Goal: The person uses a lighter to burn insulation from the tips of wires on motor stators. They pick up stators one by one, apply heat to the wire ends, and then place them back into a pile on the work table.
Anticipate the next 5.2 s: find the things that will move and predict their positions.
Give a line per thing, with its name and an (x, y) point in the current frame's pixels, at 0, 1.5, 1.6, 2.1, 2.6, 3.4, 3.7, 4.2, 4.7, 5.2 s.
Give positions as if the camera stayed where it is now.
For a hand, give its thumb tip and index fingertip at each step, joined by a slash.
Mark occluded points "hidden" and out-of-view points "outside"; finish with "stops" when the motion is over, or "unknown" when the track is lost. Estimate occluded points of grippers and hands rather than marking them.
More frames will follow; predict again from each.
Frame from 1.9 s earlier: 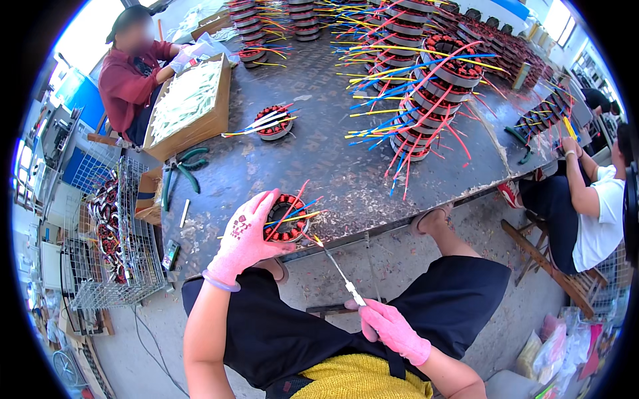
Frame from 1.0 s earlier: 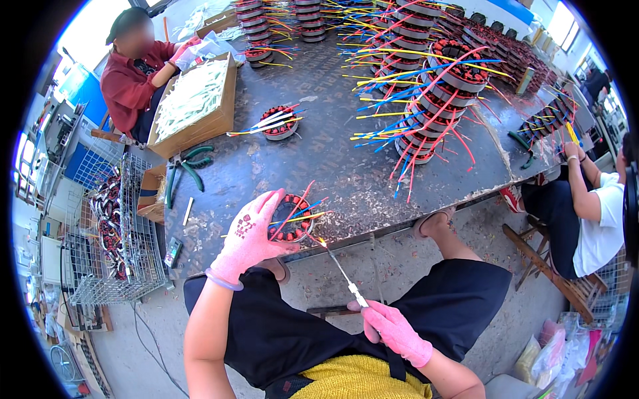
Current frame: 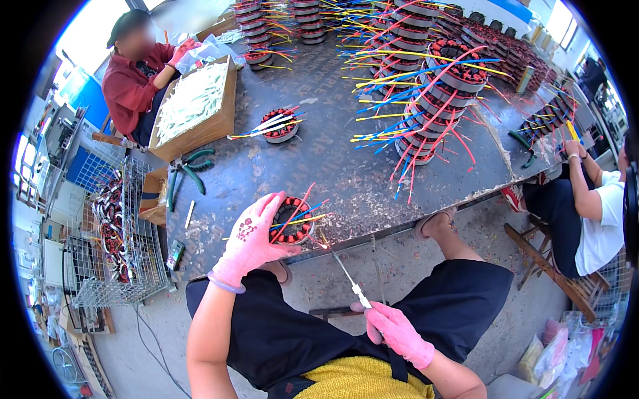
long-nozzle torch lighter: (359, 294) (390, 286) (387, 286) (365, 295) (360, 294) stops
right hand: (367, 311)/(353, 306) (396, 296)/(379, 298) (393, 300)/(376, 300) (372, 313)/(360, 308) (368, 310)/(355, 308) unknown

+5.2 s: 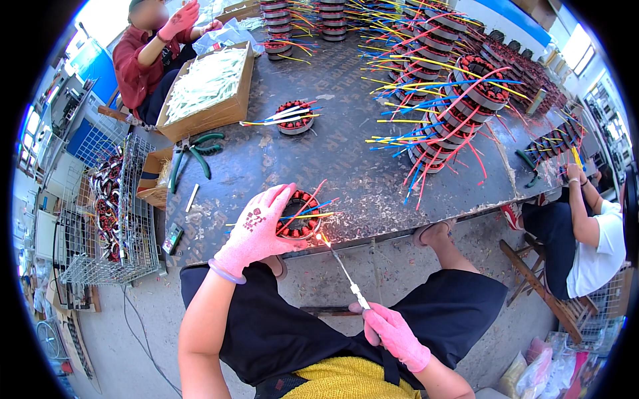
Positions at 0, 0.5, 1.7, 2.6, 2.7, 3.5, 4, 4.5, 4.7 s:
long-nozzle torch lighter: (358, 294) (359, 295) (405, 278) (372, 274) (371, 274) (362, 274) stops
right hand: (366, 312)/(351, 309) (366, 311)/(351, 309) (412, 299)/(392, 289) (377, 289)/(356, 284) (376, 290)/(356, 285) (367, 290)/(347, 286) (369, 291)/(351, 293) stops

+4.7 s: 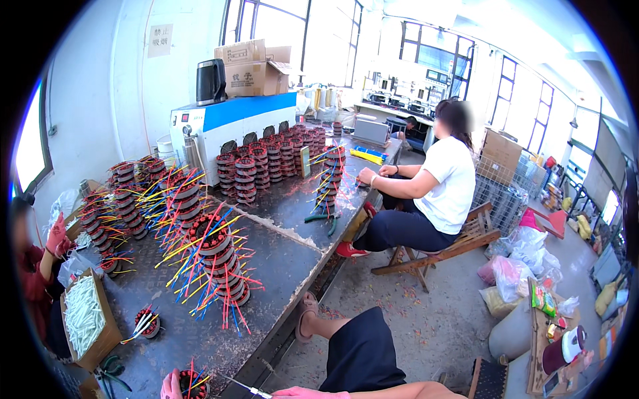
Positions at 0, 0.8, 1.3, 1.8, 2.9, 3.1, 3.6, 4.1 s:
motor stator with colored wires: (192, 385) (193, 389) (193, 388) (193, 388) (189, 389) (184, 391) (174, 387) (191, 389)
long-nozzle torch lighter: (260, 393) (269, 393) (269, 396) outside outside outside outside (275, 398)

